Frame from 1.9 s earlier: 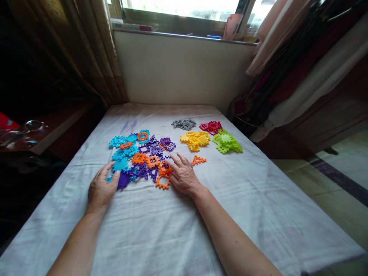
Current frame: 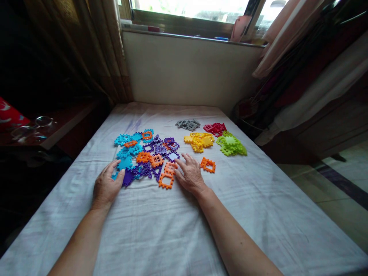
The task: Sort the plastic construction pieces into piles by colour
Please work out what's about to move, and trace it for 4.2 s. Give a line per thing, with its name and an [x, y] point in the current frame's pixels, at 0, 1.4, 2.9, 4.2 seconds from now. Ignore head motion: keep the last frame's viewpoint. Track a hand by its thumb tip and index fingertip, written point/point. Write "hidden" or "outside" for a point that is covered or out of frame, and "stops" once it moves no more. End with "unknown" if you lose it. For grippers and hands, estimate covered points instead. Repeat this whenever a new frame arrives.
orange lattice square piece: [170, 169] [201, 161] hidden hidden
orange square piece with round hole: [167, 181] [167, 181] [189, 167] hidden
orange window square piece: [157, 161] [157, 161] [157, 161] [165, 165]
left hand: [122, 169]/[121, 161] [122, 169]/[121, 161] [129, 171]/[127, 162] [133, 172]/[134, 174]
right hand: [175, 170]/[174, 162] [203, 164]/[203, 161] [195, 166]/[196, 163] [165, 167]/[163, 168]

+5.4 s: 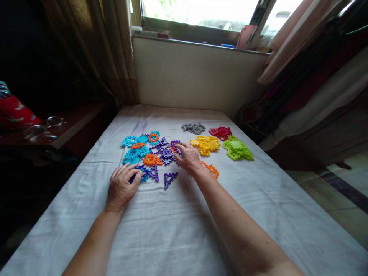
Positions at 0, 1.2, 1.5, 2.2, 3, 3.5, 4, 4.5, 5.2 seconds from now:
small orange piece: [173, 149] [176, 146] [208, 152] [206, 161] hidden hidden hidden hidden hidden
orange toothed square piece: [151, 159] [151, 159] [151, 159] [151, 159] [150, 160] [194, 156] [206, 162] hidden hidden
left hand: [141, 173]/[141, 173] [140, 172]/[141, 173] [140, 173]/[141, 172] [141, 173]/[141, 174] [140, 174]/[143, 172] [140, 173]/[142, 173] [141, 174]/[141, 173] [132, 169]/[135, 169] [123, 167]/[125, 163]
right hand: [175, 153]/[173, 146] [174, 150]/[176, 144] [204, 152]/[204, 147] [207, 161]/[204, 159] [147, 165]/[148, 158] [192, 162]/[190, 153] [205, 169]/[203, 158] [168, 150]/[166, 143] [156, 142]/[157, 134]

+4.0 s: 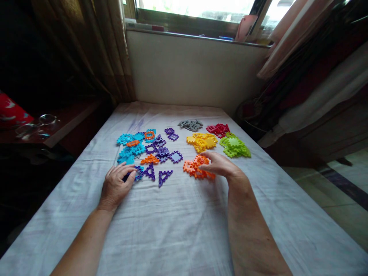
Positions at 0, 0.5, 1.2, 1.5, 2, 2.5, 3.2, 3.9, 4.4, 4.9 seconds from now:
orange ring piece: [149, 136] [149, 136] [152, 135] [202, 152] [208, 165] hidden hidden hidden hidden hidden
flat orange toothed piece: [133, 143] [133, 143] [133, 143] [133, 143] [133, 143] [131, 145] [185, 157] hidden hidden hidden
orange toothed piece: [150, 159] [150, 159] [150, 159] [150, 159] [150, 159] [150, 159] [150, 159] [148, 160] [147, 158] [186, 156]
left hand: [134, 173]/[136, 172] [125, 168]/[129, 168] [116, 166]/[118, 162] [119, 166]/[120, 161] [117, 165]/[118, 161] [114, 165]/[116, 160] [117, 165]/[118, 160] stops
right hand: [200, 167]/[198, 156] [162, 149]/[161, 141] [151, 140]/[152, 132] [196, 150]/[200, 145] [203, 166]/[205, 159] [129, 146]/[136, 141] [183, 161]/[183, 151] [153, 160]/[153, 161] [151, 160]/[153, 158] [191, 155]/[188, 152]

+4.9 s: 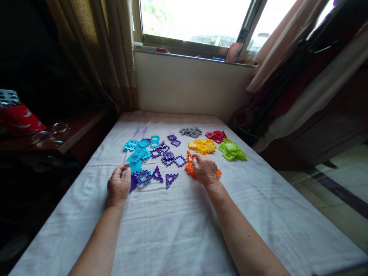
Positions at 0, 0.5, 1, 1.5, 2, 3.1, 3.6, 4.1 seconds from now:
pile of orange pieces: [202, 170] [209, 168] [237, 174] [249, 176] [246, 176] stops
purple lattice square piece: [175, 143] [175, 143] [175, 143] [175, 143] [175, 143] [175, 143] [176, 149] [178, 155]
purple square piece with hole: [172, 138] [172, 138] [172, 138] [172, 138] [172, 138] [172, 138] [161, 141] [163, 149]
right hand: [195, 158]/[192, 156] [188, 168]/[190, 164] [216, 172]/[216, 166] [221, 169]/[223, 160] [163, 165]/[161, 157] [143, 153]/[146, 149] [157, 143]/[158, 140] [178, 152]/[172, 151]

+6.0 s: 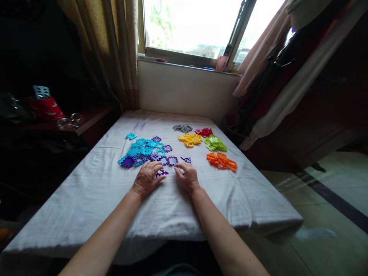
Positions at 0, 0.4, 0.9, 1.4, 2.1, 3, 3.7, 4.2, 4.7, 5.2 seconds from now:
purple triangle piece: [162, 172] [163, 174] [190, 159] hidden hidden hidden hidden hidden hidden hidden
purple square frame piece: [172, 161] [172, 161] [172, 161] [172, 161] [193, 161] [195, 162] hidden hidden hidden hidden
purple square piece: [163, 161] [163, 161] [163, 161] [163, 161] [163, 161] [165, 165] [194, 161] [194, 160] hidden hidden
purple triangle piece: hidden hidden hidden [150, 169] [150, 169] [150, 169] [150, 169] [150, 168] [192, 157] hidden
left hand: [165, 176]/[163, 169] [166, 177]/[164, 171] [159, 169]/[158, 159] [138, 159]/[137, 155] [138, 161]/[138, 156] [138, 161]/[139, 156] [138, 161]/[139, 157] [137, 161]/[137, 156] [139, 161]/[139, 156] [150, 162]/[150, 156]
right hand: [176, 168]/[173, 167] [167, 176]/[164, 174] [195, 162]/[195, 161] [189, 163]/[189, 160] [195, 162]/[194, 162] [167, 168]/[166, 168] [193, 160]/[193, 158] [145, 176]/[152, 168] [188, 158]/[195, 154] [179, 160]/[177, 162]

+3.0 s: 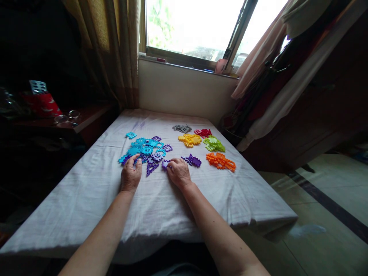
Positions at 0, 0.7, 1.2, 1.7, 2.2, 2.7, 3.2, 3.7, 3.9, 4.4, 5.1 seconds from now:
purple square piece: [166, 164] [194, 160] [194, 160] hidden hidden hidden hidden hidden hidden hidden hidden
purple triangle piece: [151, 168] [151, 168] [150, 167] [192, 157] hidden hidden hidden hidden hidden hidden hidden
purple window square piece: [156, 157] [156, 157] [156, 157] [156, 157] [156, 157] [157, 159] [171, 157] [184, 153] [184, 156] [184, 156] hidden
purple lattice square piece: [167, 148] [167, 148] [167, 148] [167, 148] [167, 148] [167, 148] [167, 148] [167, 148] [167, 148] [170, 147] [185, 151]
left hand: [139, 160]/[139, 155] [139, 160]/[140, 156] [138, 160]/[138, 155] [140, 160]/[139, 155] [151, 161]/[151, 155] [157, 163]/[155, 156] [171, 158]/[170, 157] [185, 153]/[183, 153] [187, 156]/[185, 155] [169, 151]/[167, 151] [165, 140]/[161, 137]
right hand: [167, 167]/[166, 167] [193, 160]/[193, 157] [145, 175]/[153, 167] [188, 158]/[195, 154] [180, 159]/[178, 161] [215, 135]/[213, 136] [215, 141]/[212, 144] [215, 141]/[213, 144] [214, 141]/[212, 144] stops

